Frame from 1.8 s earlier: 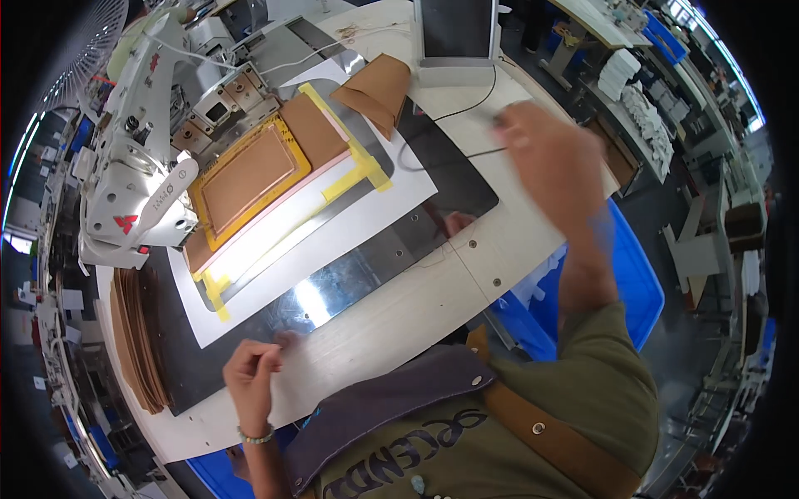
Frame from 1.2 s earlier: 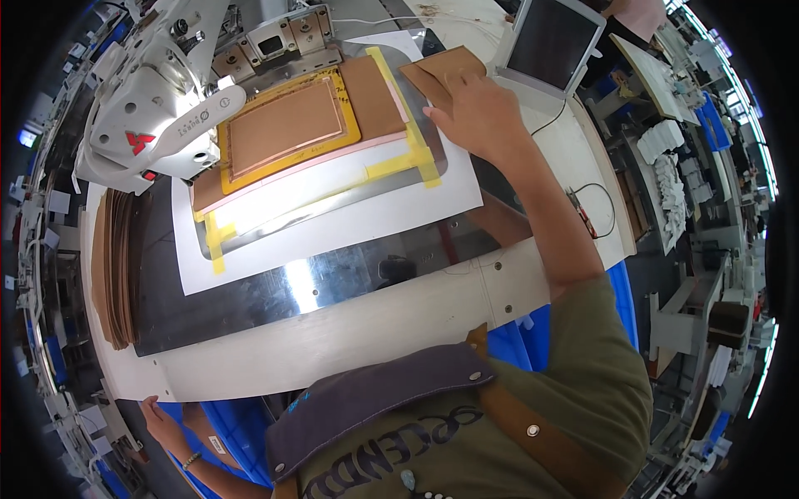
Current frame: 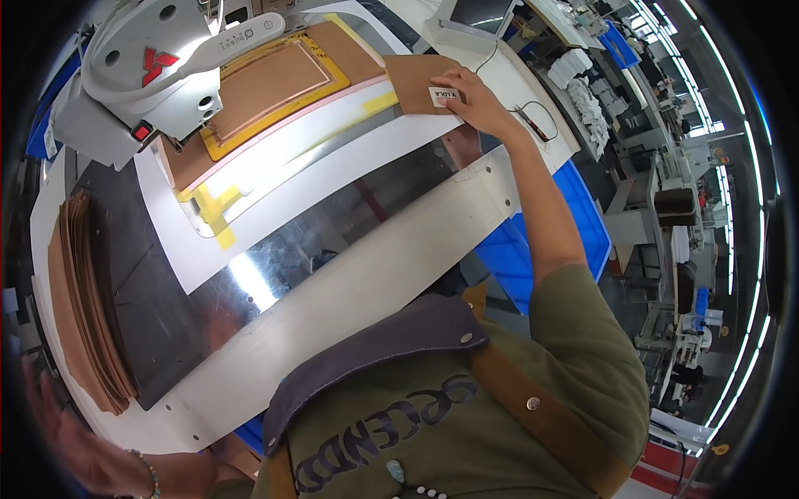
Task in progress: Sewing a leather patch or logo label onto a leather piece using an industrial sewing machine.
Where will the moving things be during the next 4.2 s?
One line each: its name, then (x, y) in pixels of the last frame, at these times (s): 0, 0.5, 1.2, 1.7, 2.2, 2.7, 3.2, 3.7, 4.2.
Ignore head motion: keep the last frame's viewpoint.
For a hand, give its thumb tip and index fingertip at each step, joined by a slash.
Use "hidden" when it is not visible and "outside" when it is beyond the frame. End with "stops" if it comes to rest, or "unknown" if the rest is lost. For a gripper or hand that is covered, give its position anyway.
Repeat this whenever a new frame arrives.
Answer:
small brown patch with white logo label: (424, 84) (455, 75) (455, 75) (440, 77) (441, 41) (245, 92) (241, 102) (237, 105) (258, 91)
right hand: (445, 98)/(437, 81) (382, 92)/(370, 69) (386, 97)/(379, 72) (461, 88)/(461, 80) (458, 50)/(449, 38) (252, 82)/(243, 87) (256, 90)/(239, 94) (246, 104)/(228, 109) (248, 117)/(221, 135)

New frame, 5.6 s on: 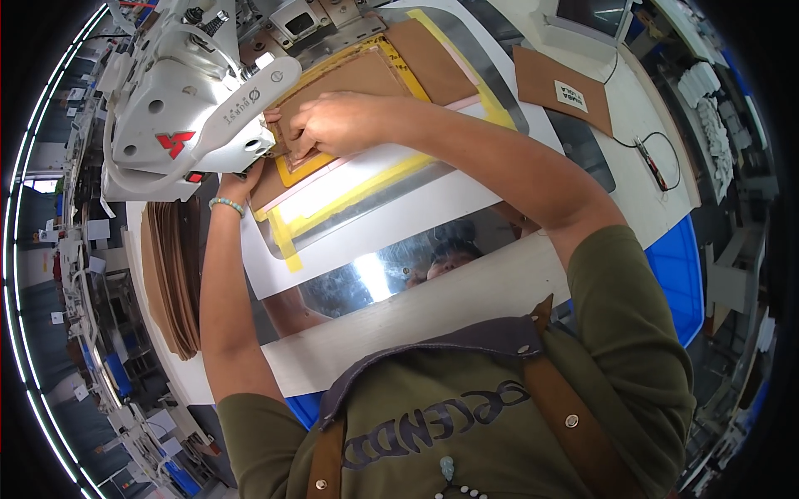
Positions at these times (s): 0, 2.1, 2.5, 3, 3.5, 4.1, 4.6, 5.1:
small brown patch with white logo label: (337, 97) (366, 144) (363, 146) (352, 149) (328, 163) (289, 186) (275, 199) (273, 194)
left hand: (259, 153)/(259, 143) (331, 192)/(322, 158) (332, 190)/(318, 157) (326, 190)/(309, 159) (337, 192)/(332, 156) (318, 192)/(315, 163) (298, 194)/(297, 168) (289, 234)/(289, 207)
right hand: (315, 149)/(301, 162) (431, 124)/(400, 107) (428, 123)/(398, 105) (417, 127)/(389, 111) (379, 147)/(358, 132) (341, 166)/(321, 154) (402, 163)/(385, 150) (326, 174)/(301, 173)

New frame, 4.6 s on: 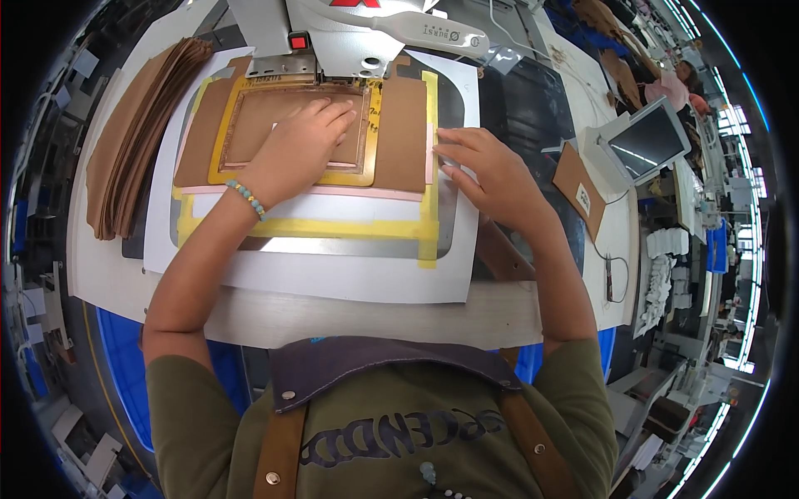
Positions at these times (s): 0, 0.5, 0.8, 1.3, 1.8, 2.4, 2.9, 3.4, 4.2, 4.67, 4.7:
small brown patch with white logo label: (297, 127) (302, 121) (297, 122) (300, 114) (301, 99) (310, 84) (302, 88) (302, 88) (302, 88) (309, 92) (302, 94)
large brown panel: (302, 132) (302, 132) (302, 132) (302, 132) (302, 132) (302, 132) (302, 132) (302, 132) (459, 89) (339, 92) (330, 95)
left hand: (337, 136)/(351, 113) (306, 165)/(324, 141) (312, 183)/(337, 157) (317, 171)/(340, 151) (323, 140)/(345, 127) (334, 110)/(343, 95) (216, 90)/(223, 77) (206, 106)/(209, 81) (315, 88)/(298, 86) (201, 112)/(209, 95) (194, 120)/(202, 102)
right hand: (454, 171)/(445, 151) (377, 136)/(356, 120) (370, 178)/(351, 156) (377, 178)/(353, 158) (445, 141)/(434, 121) (441, 143)/(429, 127) (433, 149)/(422, 136) (477, 159)/(467, 143) (407, 173)/(401, 163) stops

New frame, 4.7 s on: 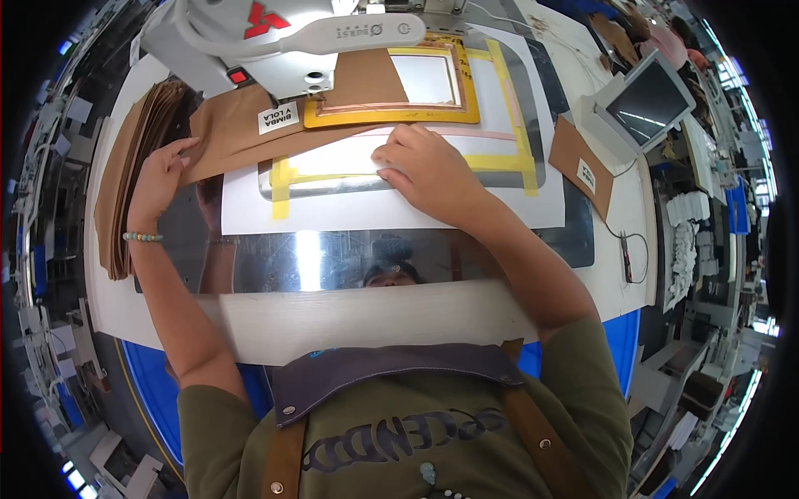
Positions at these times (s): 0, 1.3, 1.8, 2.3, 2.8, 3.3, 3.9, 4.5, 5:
small brown patch with white logo label: (282, 112) (205, 391) (200, 380) hidden hidden hidden hidden hidden hidden
large brown panel: (290, 115) (203, 388) (194, 376) hidden hidden hidden hidden hidden hidden
translucent white strip: hidden (381, 147) (381, 146) (405, 79) (387, 94) (373, 99) (389, 96) (389, 105) (384, 103)
left hand: (180, 158)/(186, 139) (211, 436)/(192, 442) (218, 382)/(183, 372) (136, 256)/(132, 235) (306, 170)/(304, 136) (325, 166)/(309, 131) (317, 161)/(306, 123) stops
right hand: (384, 174)/(382, 165) (405, 133)/(411, 136) (409, 152)/(401, 140) (442, 78)/(433, 80) (432, 85)/(420, 94) (408, 94)/(383, 107) (418, 78)/(413, 80) (448, 105)/(443, 105) (448, 98)/(444, 107)

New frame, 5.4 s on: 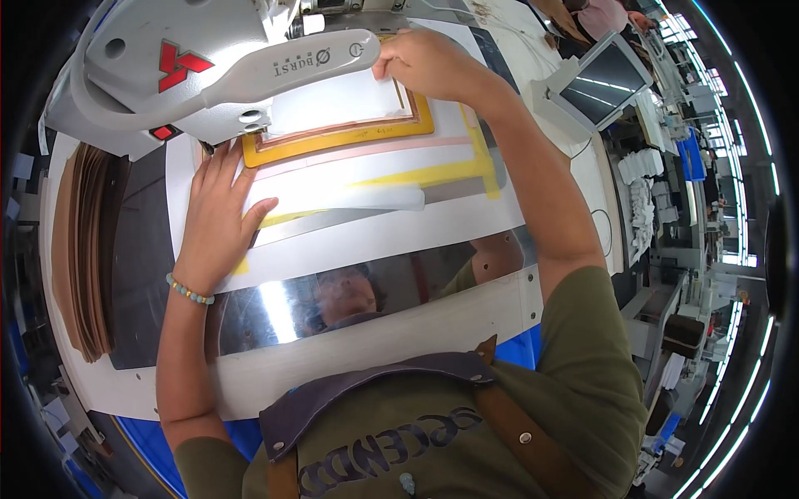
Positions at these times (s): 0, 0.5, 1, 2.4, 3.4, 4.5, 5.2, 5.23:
large brown panel: hidden hidden hidden (65, 238) (67, 235) (35, 271) (142, 234) (141, 233)
left hand: (268, 198)/(251, 157) (277, 198)/(261, 154) (298, 232)/(270, 173) (76, 231)/(78, 227) (82, 165)/(79, 171) unknown
right hand: (393, 79)/(388, 88) (286, 114)/(280, 130) (363, 198)/(332, 186) outside (318, 327)/(284, 326) (306, 300)/(283, 291) (260, 218)/(238, 205) (262, 214)/(238, 201)

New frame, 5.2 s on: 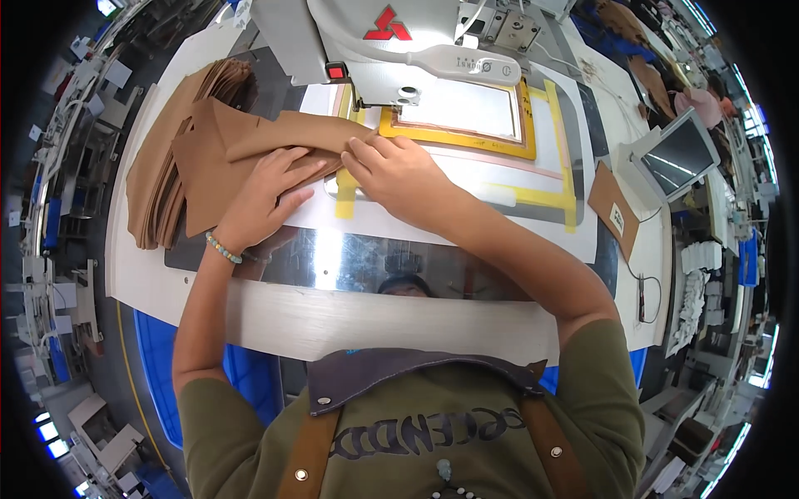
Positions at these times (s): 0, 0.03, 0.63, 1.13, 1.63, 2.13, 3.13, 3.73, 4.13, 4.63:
large brown panel: (256, 156) (255, 155) (279, 137) (262, 159) (306, 137) (433, 104) (453, 108) (450, 112) (457, 115) (457, 115)
left hand: (301, 190)/(318, 169) (302, 185)/(316, 162) (271, 159)/(262, 121) (226, 238)/(215, 214) (256, 215)/(257, 178) (357, 150)/(369, 117) (343, 166)/(349, 134) (336, 162)/(340, 125) (326, 169)/(340, 131) (329, 169)/(340, 136)
right hand: (371, 182)/(356, 164) (372, 181)/(356, 162) (387, 166)/(384, 162) (374, 174)/(374, 174) (423, 168)/(425, 168) (532, 174)/(529, 169) (542, 193)/(546, 164) (550, 190)/(552, 162) (546, 189)/(556, 157) (537, 197)/(543, 166)

